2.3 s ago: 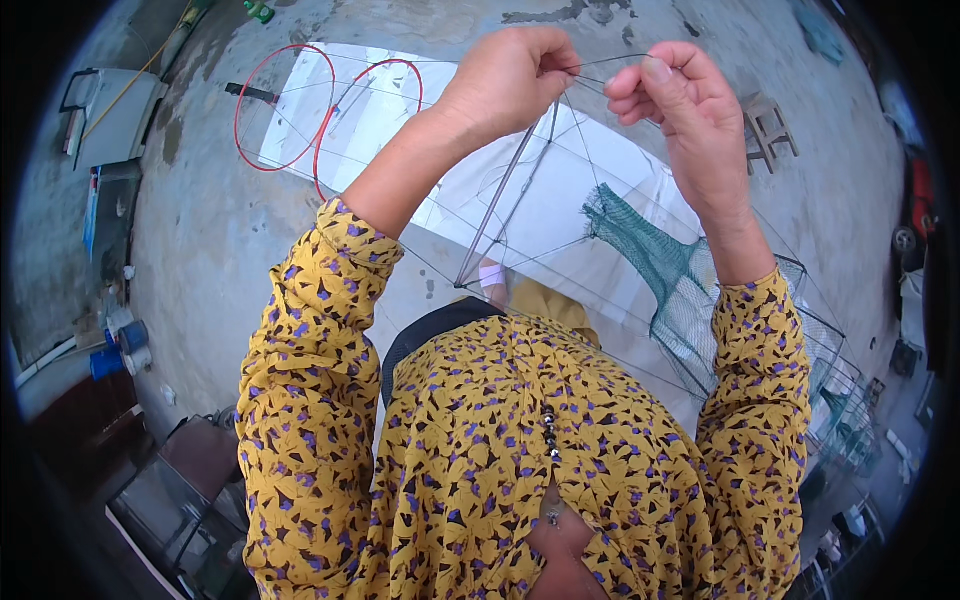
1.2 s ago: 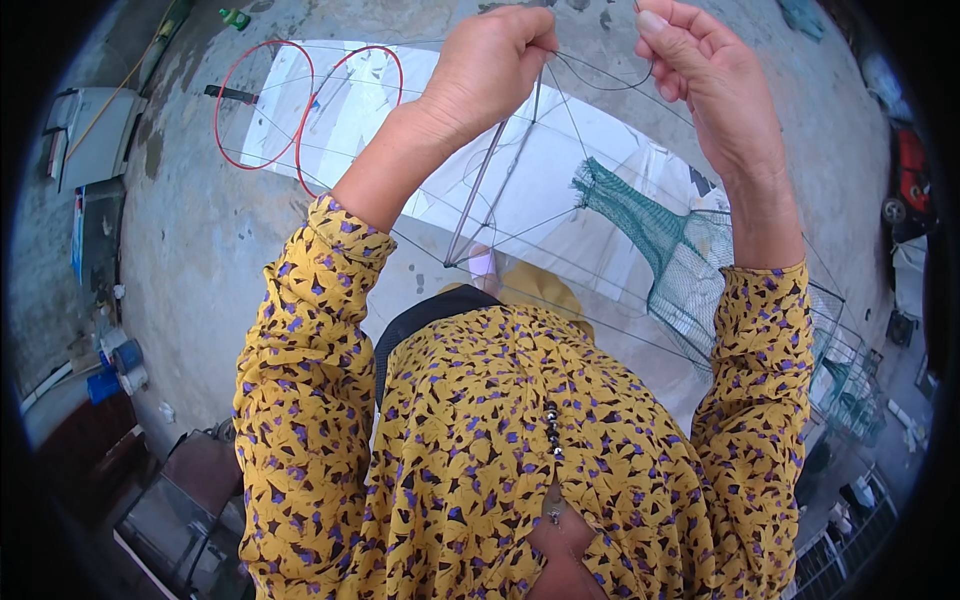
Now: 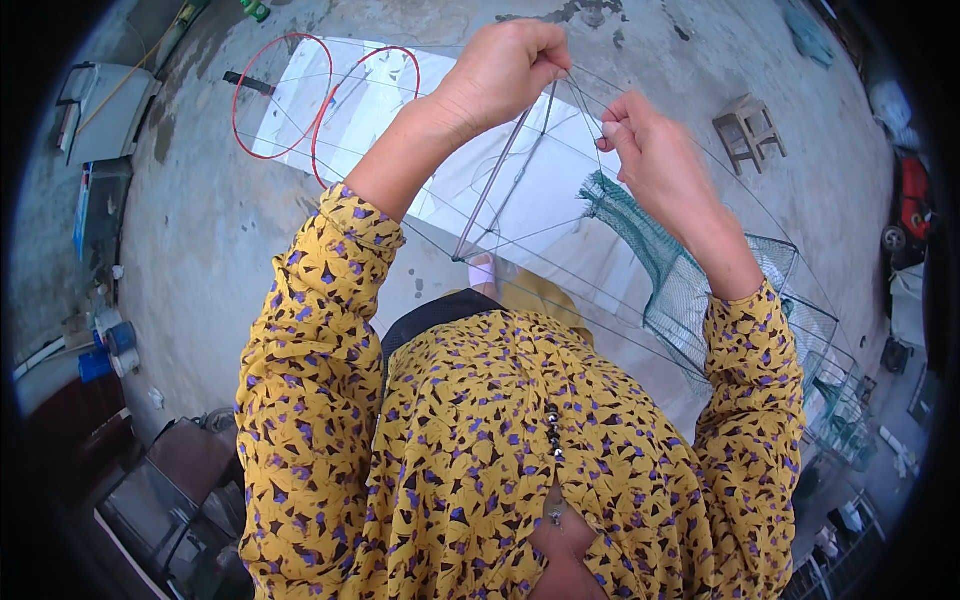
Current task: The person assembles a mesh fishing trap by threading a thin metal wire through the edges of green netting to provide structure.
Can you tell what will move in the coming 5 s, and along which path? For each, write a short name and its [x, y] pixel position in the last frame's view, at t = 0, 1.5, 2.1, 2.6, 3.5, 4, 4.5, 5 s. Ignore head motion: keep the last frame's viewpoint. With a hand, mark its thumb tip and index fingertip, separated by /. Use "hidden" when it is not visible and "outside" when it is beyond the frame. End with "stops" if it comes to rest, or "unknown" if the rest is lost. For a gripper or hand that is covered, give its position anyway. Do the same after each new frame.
green mesh fishing trap with metal frame: [642, 237] [642, 238] [640, 236] [633, 235] [628, 232] [622, 229] [652, 216] [651, 255]
thin dark wire: [586, 108] [578, 124] [575, 120] [566, 58] [554, 43] [612, 117] stops
left hand: [558, 66]/[559, 59] [544, 67]/[554, 62] [542, 65]/[552, 61] [550, 67]/[559, 63] [571, 84]/[574, 79] [553, 201]/[558, 187] [588, 192]/[579, 183] [598, 245]/[582, 203]
right hand: [618, 126]/[616, 118] [598, 108]/[612, 113] [586, 126]/[592, 108] [575, 33]/[570, 41] outside [628, 13]/[627, 7] [610, 165]/[623, 171] [576, 198]/[590, 208]

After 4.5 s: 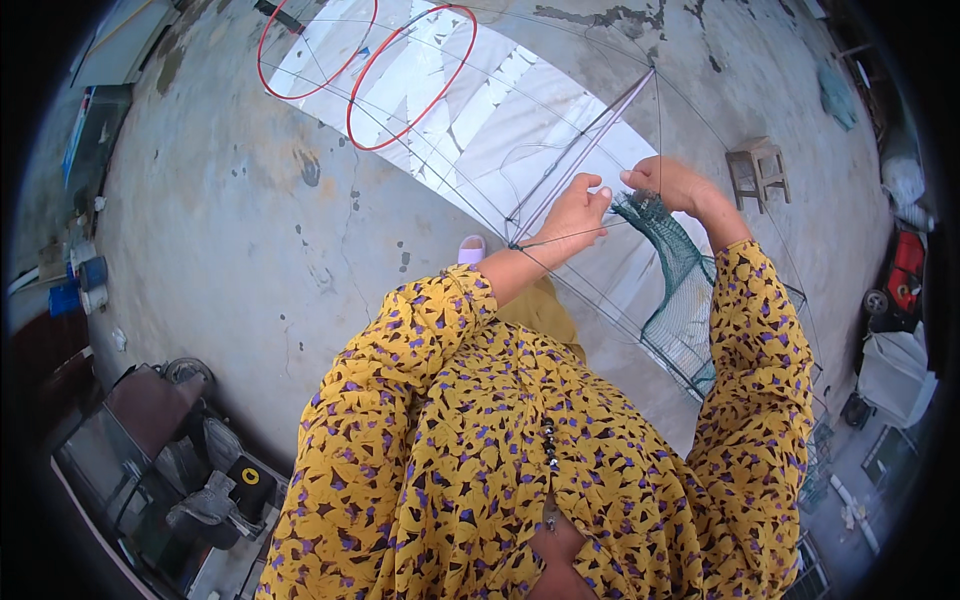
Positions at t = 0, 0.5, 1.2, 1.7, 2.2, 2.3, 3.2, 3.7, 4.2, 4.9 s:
green mesh fishing trap with metal frame: [667, 243] [657, 280] [649, 267] [644, 259] [637, 262] [638, 264] [645, 264] [646, 266] [643, 270] [641, 273]
thin dark wire: [658, 120] [658, 120] [658, 120] [488, 174] [494, 176] [498, 175] [621, 210] [602, 211] [598, 216] [596, 219]
left hand: [609, 204]/[600, 192] [607, 258]/[598, 213] [595, 224]/[591, 225] [598, 226]/[597, 223] [593, 230]/[594, 226] [594, 232]/[594, 228] [588, 210]/[590, 210] [596, 215]/[594, 214] [595, 220]/[592, 217] [595, 224]/[591, 222]
right hand: [636, 183]/[645, 190] [595, 206]/[604, 219] [578, 173]/[582, 174] [544, 164]/[538, 151] [541, 165]/[544, 157] [541, 160]/[543, 154] [657, 223]/[664, 217] [615, 210]/[620, 211] [611, 221]/[607, 211] [604, 225]/[604, 215]

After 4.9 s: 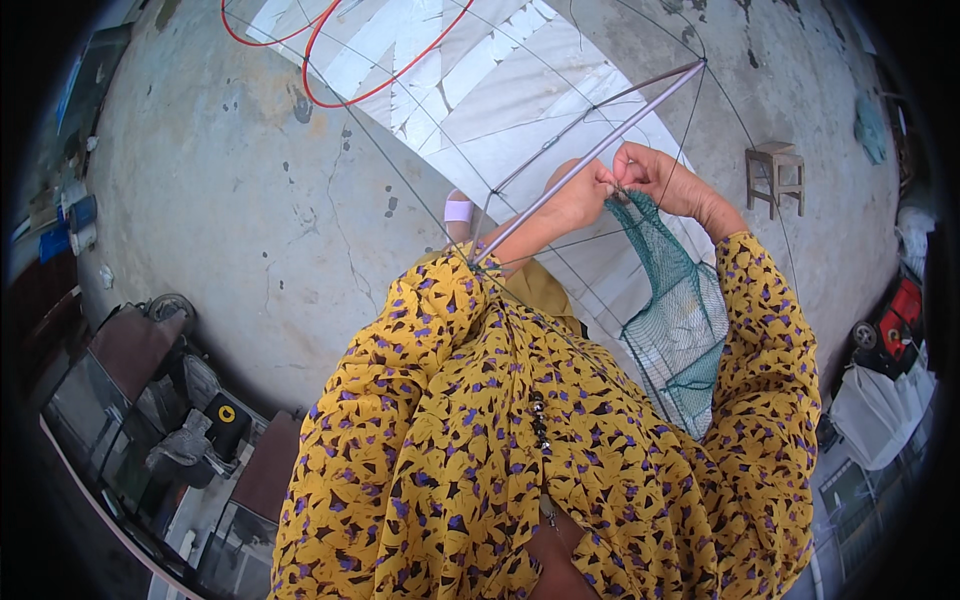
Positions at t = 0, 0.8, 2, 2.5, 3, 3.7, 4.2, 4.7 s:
thin dark wire: [618, 183] [619, 182] [570, 137] [531, 105] [600, 127] [597, 142] [603, 151] [593, 150]
left hand: [610, 189]/[605, 186] [614, 195]/[611, 185] [542, 122]/[536, 122] [606, 168]/[607, 168] [595, 172]/[599, 175] [600, 159]/[602, 165] [599, 155]/[600, 162] [590, 152]/[595, 163]
right hand: [621, 192]/[623, 181] [631, 194]/[622, 180] [583, 146]/[586, 146] [541, 115]/[546, 120] [630, 142]/[632, 144] [649, 132]/[648, 115] [618, 154]/[616, 147] [599, 153]/[602, 153]

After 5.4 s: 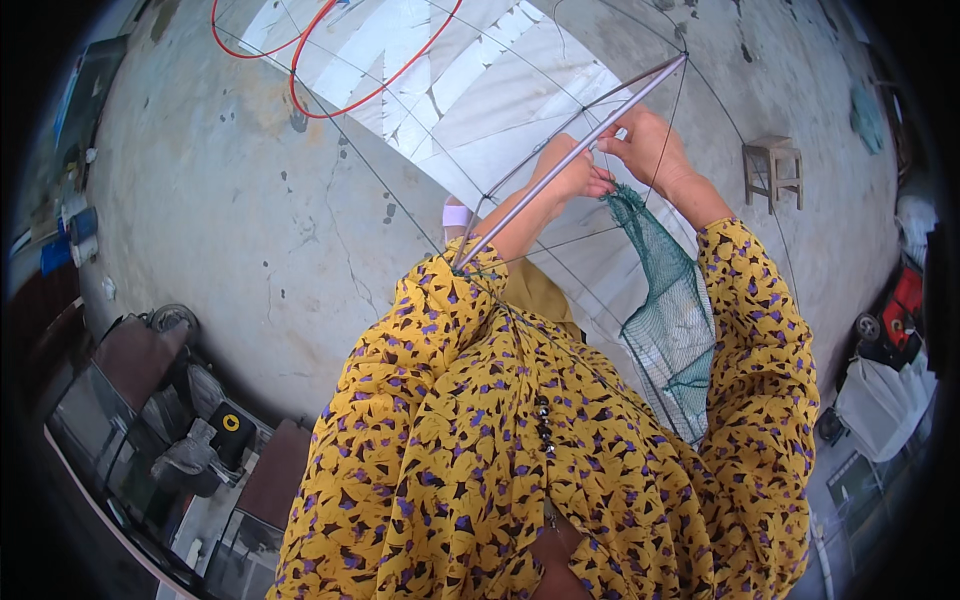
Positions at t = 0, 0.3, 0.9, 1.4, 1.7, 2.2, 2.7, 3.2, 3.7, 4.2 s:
thin dark wire: [594, 145] [592, 137] [583, 140] [610, 140] [623, 111] [601, 153] [594, 186] [604, 191] stops
left hand: [593, 159]/[596, 159] [597, 153]/[603, 138] [615, 185]/[609, 174] [625, 176]/[621, 187] [609, 180]/[611, 174] [606, 195]/[597, 191] [603, 199]/[603, 205] [606, 199]/[604, 198] [607, 199]/[603, 198] [602, 192]/[602, 190]
right hand: [606, 144]/[613, 139] [597, 130]/[602, 131] [592, 137]/[595, 140] [633, 143]/[632, 150] [666, 117]/[656, 126] [727, 114]/[718, 119] [598, 185]/[598, 181] [627, 197]/[622, 190] [624, 199]/[621, 190] [619, 197]/[616, 176]

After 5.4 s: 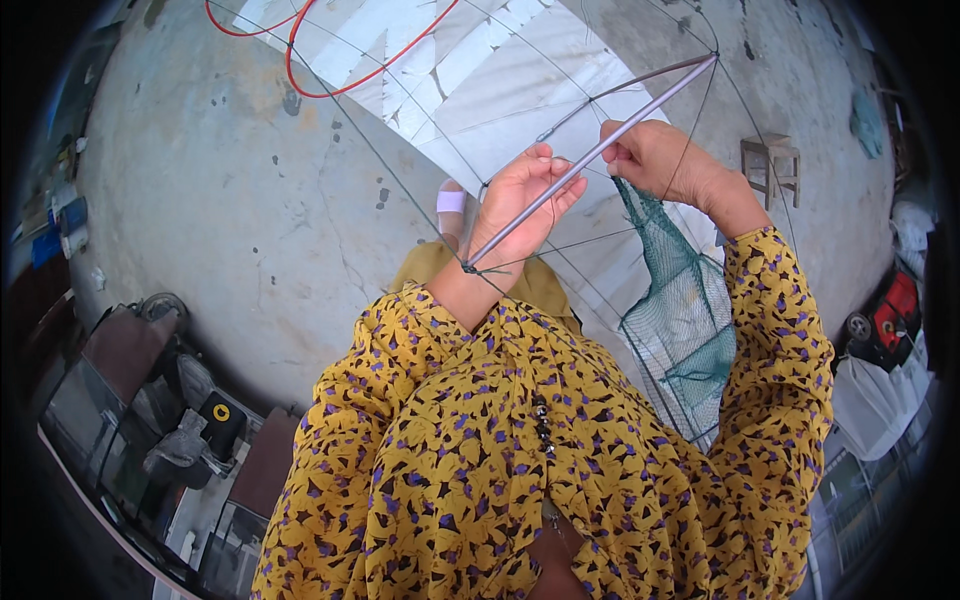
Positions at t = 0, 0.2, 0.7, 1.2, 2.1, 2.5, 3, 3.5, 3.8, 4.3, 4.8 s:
green mesh fishing trap with metal frame: [665, 247] [665, 247] [664, 251] [662, 250] [660, 247] [663, 248] [660, 247] [659, 246] [670, 249] [692, 247] [703, 251]
thin dark wire: [561, 159] [530, 150] [607, 161] [604, 161] [595, 160] [578, 148] [550, 133] [514, 152] [536, 181] [550, 193] [549, 206]
left hand: [552, 160]/[550, 150] [560, 131]/[562, 121] [619, 173]/[621, 171] [601, 157]/[595, 152] [587, 171]/[590, 159] [594, 168]/[594, 170] [544, 175]/[562, 176] [537, 169]/[556, 174] [544, 180]/[559, 186] [563, 188]/[572, 192] [558, 199]/[567, 208]
right hand: [621, 165]/[623, 155] [623, 161]/[622, 154] [624, 171]/[628, 159] [631, 164]/[624, 153] [607, 160]/[613, 160] [582, 135]/[580, 147] [561, 129]/[566, 133] [600, 130]/[603, 129] [670, 184]/[669, 174] [603, 391]/[592, 362] [568, 233]/[567, 210]

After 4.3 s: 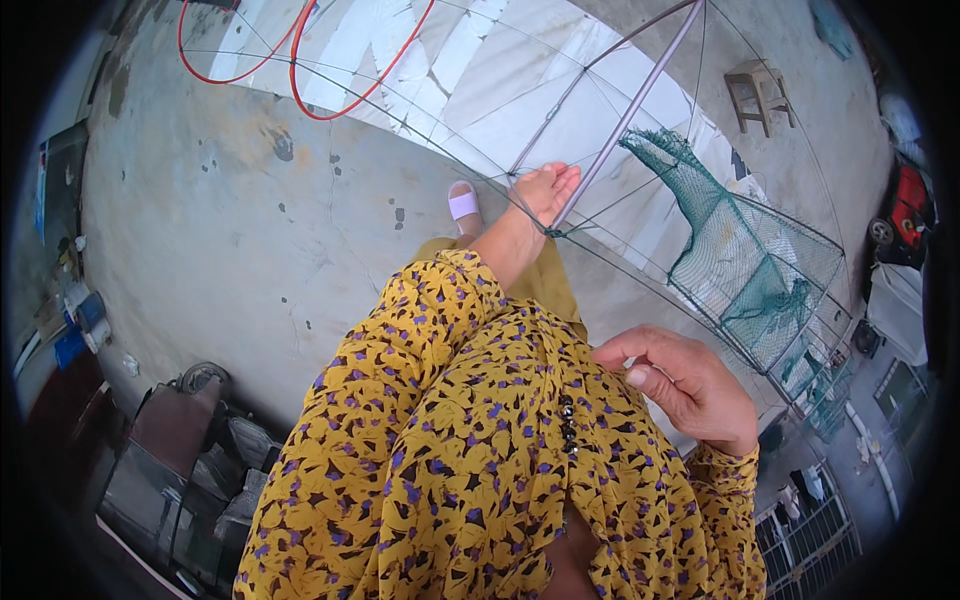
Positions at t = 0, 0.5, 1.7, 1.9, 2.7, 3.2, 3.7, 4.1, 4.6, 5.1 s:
green mesh fishing trap with metal frame: [698, 192] [709, 193] [700, 181] [701, 187] [694, 194] [697, 192] [672, 193] [686, 205] [699, 210] [691, 213]
thin dark wire: [540, 174] [542, 188] [514, 172] [515, 176] [518, 172] [523, 176] [524, 179] [548, 187] [565, 190] [549, 195]
left hand: [551, 166]/[562, 168] [549, 178]/[561, 185] [502, 173]/[512, 169] [503, 178]/[502, 175] [515, 159]/[504, 158] [516, 173]/[514, 162] [517, 184]/[514, 179] [532, 180]/[527, 176] [555, 189]/[552, 182] [549, 186]/[544, 182]
right hand: [632, 369]/[615, 341] [568, 211]/[560, 187] [525, 174]/[523, 176] [526, 176]/[527, 174] [512, 183]/[512, 182] [539, 179]/[541, 182] [563, 164]/[562, 167] [558, 196]/[564, 193] [577, 197]/[578, 194] [558, 199]/[556, 202]

